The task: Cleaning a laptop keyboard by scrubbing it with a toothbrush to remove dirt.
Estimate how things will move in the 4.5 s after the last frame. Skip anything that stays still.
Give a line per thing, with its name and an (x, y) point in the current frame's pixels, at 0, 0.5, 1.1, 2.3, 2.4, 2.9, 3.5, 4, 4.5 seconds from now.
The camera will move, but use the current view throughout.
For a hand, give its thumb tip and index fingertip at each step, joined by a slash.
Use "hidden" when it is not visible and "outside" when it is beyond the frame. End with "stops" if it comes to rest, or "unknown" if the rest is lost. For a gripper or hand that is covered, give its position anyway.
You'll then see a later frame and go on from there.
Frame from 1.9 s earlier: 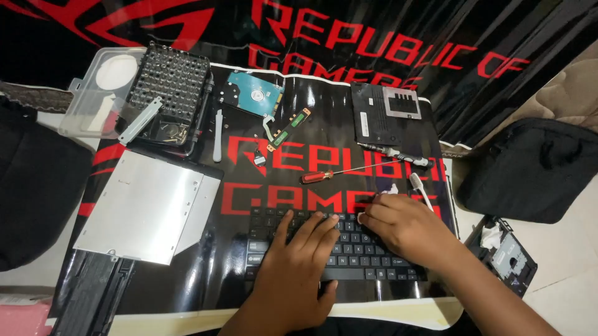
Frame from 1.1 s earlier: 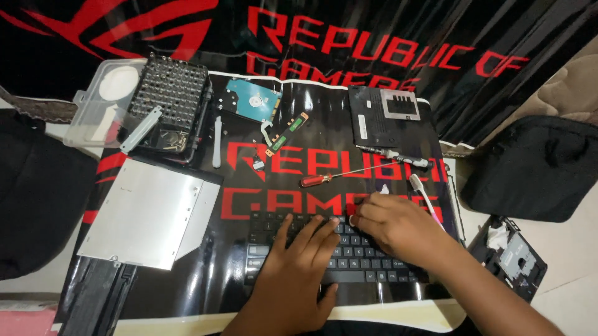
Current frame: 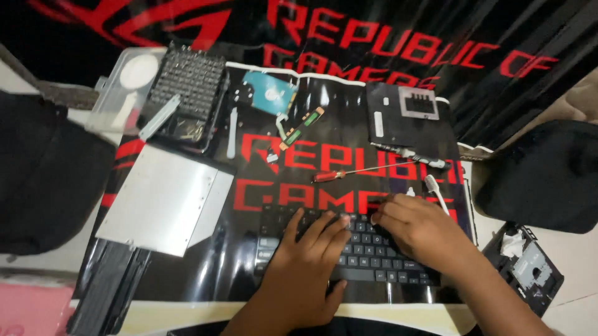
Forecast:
crumpled white tissue: (408, 194) (394, 191) (395, 190) (382, 218) (381, 219) (403, 191) (390, 206) (404, 192) (395, 191)
left hand: (344, 285)/(349, 234) (345, 284)/(348, 233) (345, 287)/(348, 234) (349, 282)/(363, 239) (352, 286)/(364, 239) stops
right hand: (385, 224)/(375, 217) (374, 221)/(367, 216) (370, 223)/(368, 217) (393, 223)/(383, 214) (391, 223)/(382, 216) (382, 223)/(374, 214) (408, 210)/(397, 207) (383, 224)/(374, 215) (374, 223)/(371, 219)

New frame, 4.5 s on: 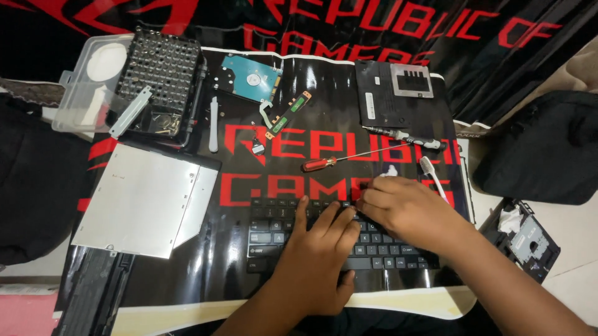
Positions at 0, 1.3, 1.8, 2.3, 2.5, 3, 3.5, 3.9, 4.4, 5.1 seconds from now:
white and pink toothbrush: (436, 181) (458, 190) (462, 247) (430, 247) (426, 264) (387, 287) (380, 273) (415, 269) (462, 272) (391, 239)
crumpled white tissue: (389, 174) (392, 160) stops
black laptop keyboard: (341, 234) (343, 238) (358, 241) (369, 248) (361, 245) stops
left hand: (350, 277)/(356, 228) (350, 284)/(344, 232) (309, 277)/(291, 211) (314, 282)/(298, 222) (314, 279)/(294, 224) (319, 278)/(295, 224) (277, 281)/(265, 224) (269, 279)/(268, 210) (274, 260)/(250, 202) (293, 275)/(264, 212)
right hand: (368, 209)/(364, 205) (445, 203)/(457, 193) (451, 269)/(459, 255) (427, 294)/(433, 246) (431, 313)/(431, 263) (395, 335)/(391, 293) (393, 320)/(389, 273) (409, 319)/(406, 269) (444, 327)/(454, 278) (387, 290)/(390, 238)

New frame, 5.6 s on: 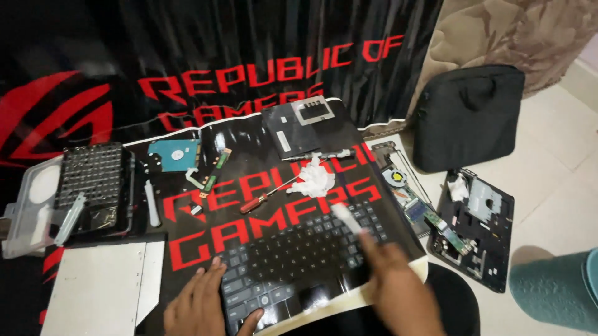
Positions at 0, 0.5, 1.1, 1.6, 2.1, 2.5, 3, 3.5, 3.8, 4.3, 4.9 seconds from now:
white and pink toothbrush: (356, 229) (368, 230) (279, 266) (334, 241) (342, 241) (337, 248) (386, 243) (352, 278) (351, 270) (349, 247) (356, 255)
left hand: (262, 308)/(219, 265) (263, 306)/(226, 305) (262, 307)/(231, 291) (262, 307)/(231, 299) (260, 310)/(226, 293) stops
right hand: (379, 281)/(364, 230) (390, 277)/(376, 234) (308, 309)/(289, 266) (359, 294)/(341, 240) (368, 295)/(349, 243) (366, 291)/(346, 248) (410, 283)/(395, 248) (374, 321)/(355, 285) (374, 309)/(359, 272) (379, 237)/(352, 237) (401, 253)/(362, 245)

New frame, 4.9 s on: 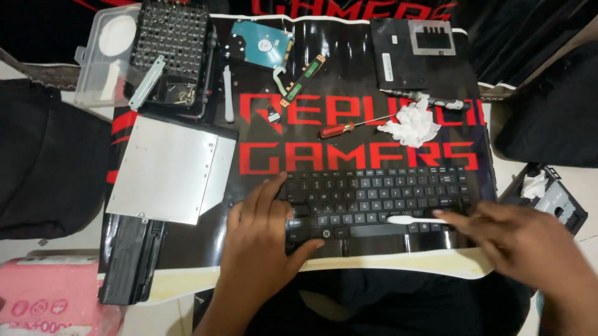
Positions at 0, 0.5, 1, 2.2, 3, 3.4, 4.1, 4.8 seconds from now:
white and pink toothbrush: (428, 220) (364, 228) (411, 247) (397, 208) (382, 191) (358, 198) (447, 206) (423, 231)
right hand: (483, 235)/(443, 212) (409, 244)/(374, 219) (444, 294)/(424, 253) (412, 263)/(409, 212) (393, 239)/(391, 196) (382, 249)/(373, 204) (452, 257)/(457, 213) (441, 275)/(439, 234)

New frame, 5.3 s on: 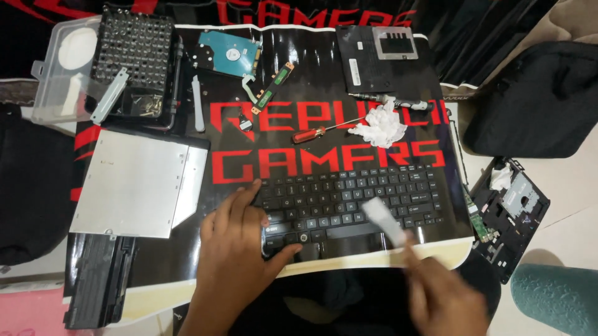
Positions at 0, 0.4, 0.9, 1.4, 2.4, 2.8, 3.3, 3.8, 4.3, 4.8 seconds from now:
white and pink toothbrush: (395, 233) (385, 227) (327, 210) (351, 214) (405, 225) (436, 196) (370, 218) (380, 202) (331, 216) (299, 198)
right hand: (416, 272)/(405, 241) (400, 274)/(391, 237) (355, 251)/(338, 210) (392, 233)/(359, 210) (428, 264)/(416, 229) (441, 234)/(444, 203) (386, 259)/(382, 222) (389, 258)/(389, 206) (354, 250)/(344, 216) (323, 235)/(309, 201)

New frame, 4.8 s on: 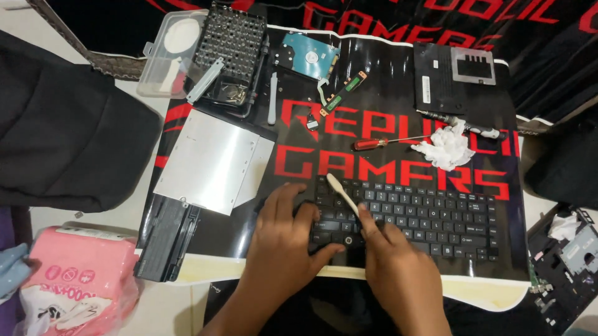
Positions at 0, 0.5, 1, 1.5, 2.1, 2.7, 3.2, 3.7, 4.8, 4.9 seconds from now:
white and pink toothbrush: (351, 203) (355, 208) (346, 200) (358, 195) (357, 206) (357, 186) (356, 187) (351, 179) (451, 251) (504, 253)
left hand: (342, 247)/(313, 214) (344, 245)/(311, 217) (343, 245)/(311, 216) (343, 245)/(311, 215) (344, 246)/(311, 216) (343, 245)/(311, 218) (344, 246)/(311, 217) (345, 246)/(311, 218) (338, 247)/(325, 204) (339, 249)/(329, 204)
right hand: (370, 244)/(362, 207) (391, 247)/(366, 206) (389, 223)/(358, 197) (405, 218)/(370, 193) (399, 232)/(370, 205) (401, 190)/(372, 183) (404, 190)/(371, 185) (397, 180)/(368, 181) (463, 309)/(463, 261) (505, 304)/(516, 264)

